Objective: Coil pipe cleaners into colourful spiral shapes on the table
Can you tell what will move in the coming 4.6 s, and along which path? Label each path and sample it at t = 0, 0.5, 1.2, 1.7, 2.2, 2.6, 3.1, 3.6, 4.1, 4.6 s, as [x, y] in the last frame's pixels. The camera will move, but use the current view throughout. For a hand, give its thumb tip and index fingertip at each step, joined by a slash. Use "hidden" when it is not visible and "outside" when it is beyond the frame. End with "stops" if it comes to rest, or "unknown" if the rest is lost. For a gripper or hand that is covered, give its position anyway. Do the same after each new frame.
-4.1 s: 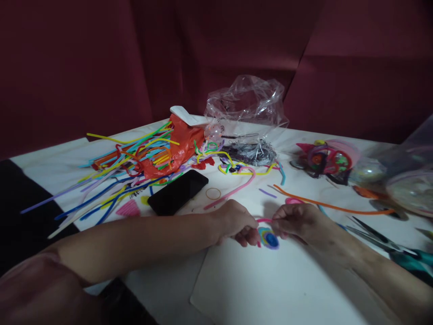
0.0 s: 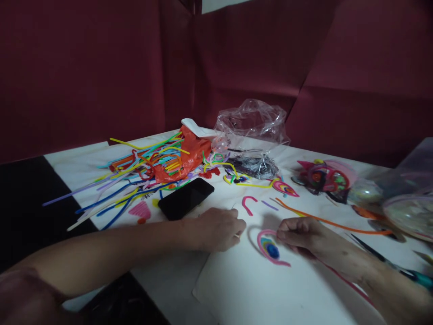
long light pink pipe cleaner: [269, 232] [264, 227] [278, 259] [280, 256] [280, 249] [283, 249] [284, 251] [285, 253] [288, 256] [289, 255]
blue, green and yellow pipe cleaner spiral: [271, 249] [271, 249] [271, 246] [272, 245] [273, 245] [273, 243] [273, 244] [276, 246] [279, 247] [279, 246]
left hand: [236, 236]/[236, 233] [229, 220]/[230, 223] [276, 262]/[263, 247] [276, 258]/[265, 243] [278, 257]/[269, 243] [276, 253]/[277, 242] [274, 250]/[275, 244] [276, 251]/[270, 247] [282, 254]/[284, 253] [282, 253]/[287, 252]
right hand: [273, 232]/[285, 245] [268, 230]/[277, 239] [275, 236]/[273, 241] [283, 241]/[280, 248] [290, 248]/[284, 259] [290, 249]/[288, 261] [292, 253]/[292, 263] [293, 252]/[290, 262] [294, 255]/[291, 261] [300, 262]/[300, 273]

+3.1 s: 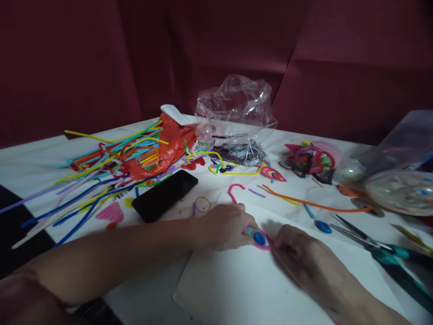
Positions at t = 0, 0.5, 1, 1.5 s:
left hand: [258, 244]/[260, 236] [261, 244]/[255, 239] [268, 246]/[269, 245] [267, 245]/[272, 243]
right hand: [277, 245]/[277, 254] [279, 244]/[276, 253] [280, 246]/[277, 252] [286, 253]/[285, 263]

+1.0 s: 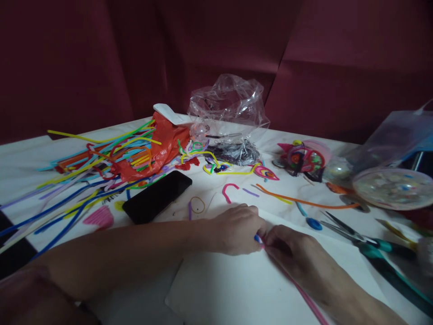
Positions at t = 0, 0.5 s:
right hand: [273, 245]/[270, 251] [279, 252]/[278, 261]

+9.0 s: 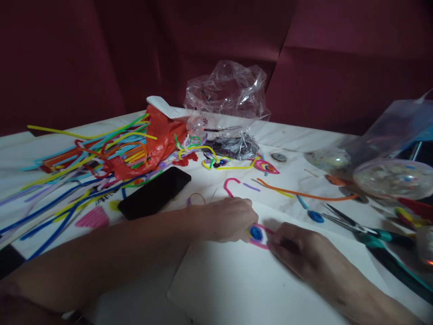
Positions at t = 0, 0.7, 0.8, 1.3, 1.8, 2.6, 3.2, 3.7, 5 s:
left hand: [247, 240]/[243, 235] [255, 242]/[247, 237] [254, 241]/[246, 236] [253, 241]/[250, 227] [252, 241]/[248, 229] [247, 244]/[250, 230] [247, 233]/[256, 226] [248, 234]/[250, 221] [255, 244]/[255, 234]
right hand: [272, 242]/[278, 253] [277, 244]/[270, 243] [276, 244]/[269, 244] [270, 229]/[270, 235] [270, 231]/[269, 235] [271, 242]/[271, 255] [273, 245]/[275, 258] [270, 242]/[278, 258] [269, 239]/[271, 249]

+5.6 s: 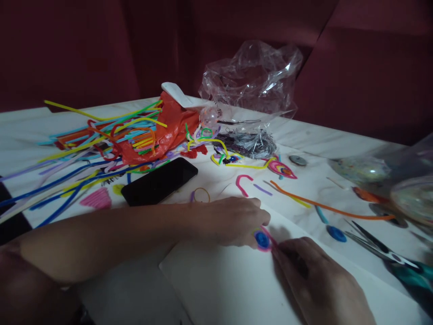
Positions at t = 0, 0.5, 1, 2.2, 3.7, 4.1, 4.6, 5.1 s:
long light pink pipe cleaner: [272, 244] [275, 245] [274, 248] [269, 250] [275, 249] [275, 249] [276, 250] [281, 245]
blue, green and yellow pipe cleaner spiral: [262, 238] [262, 237] [262, 237] [261, 238] [265, 237] [265, 238] [265, 237] [271, 238]
left hand: [263, 249]/[261, 232] [256, 241]/[254, 238] [253, 237]/[255, 240] [258, 246]/[257, 241] [261, 239]/[262, 229] [261, 239]/[264, 226] [261, 239]/[266, 225] [268, 241]/[264, 232]
right hand: [278, 245]/[280, 252] [284, 247]/[278, 243] [278, 252]/[273, 257] unknown

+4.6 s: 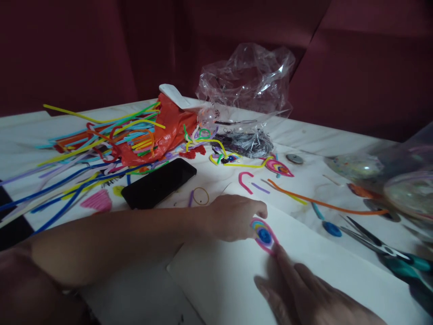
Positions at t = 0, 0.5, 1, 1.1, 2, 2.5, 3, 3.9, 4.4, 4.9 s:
left hand: [260, 236]/[264, 222] [266, 238]/[262, 229] [271, 244]/[265, 234] [268, 244]/[266, 232] [262, 234]/[269, 229] [261, 235]/[267, 230] [260, 233]/[266, 231] [261, 235]/[267, 232] [260, 234]/[267, 233] [260, 234]/[262, 234]

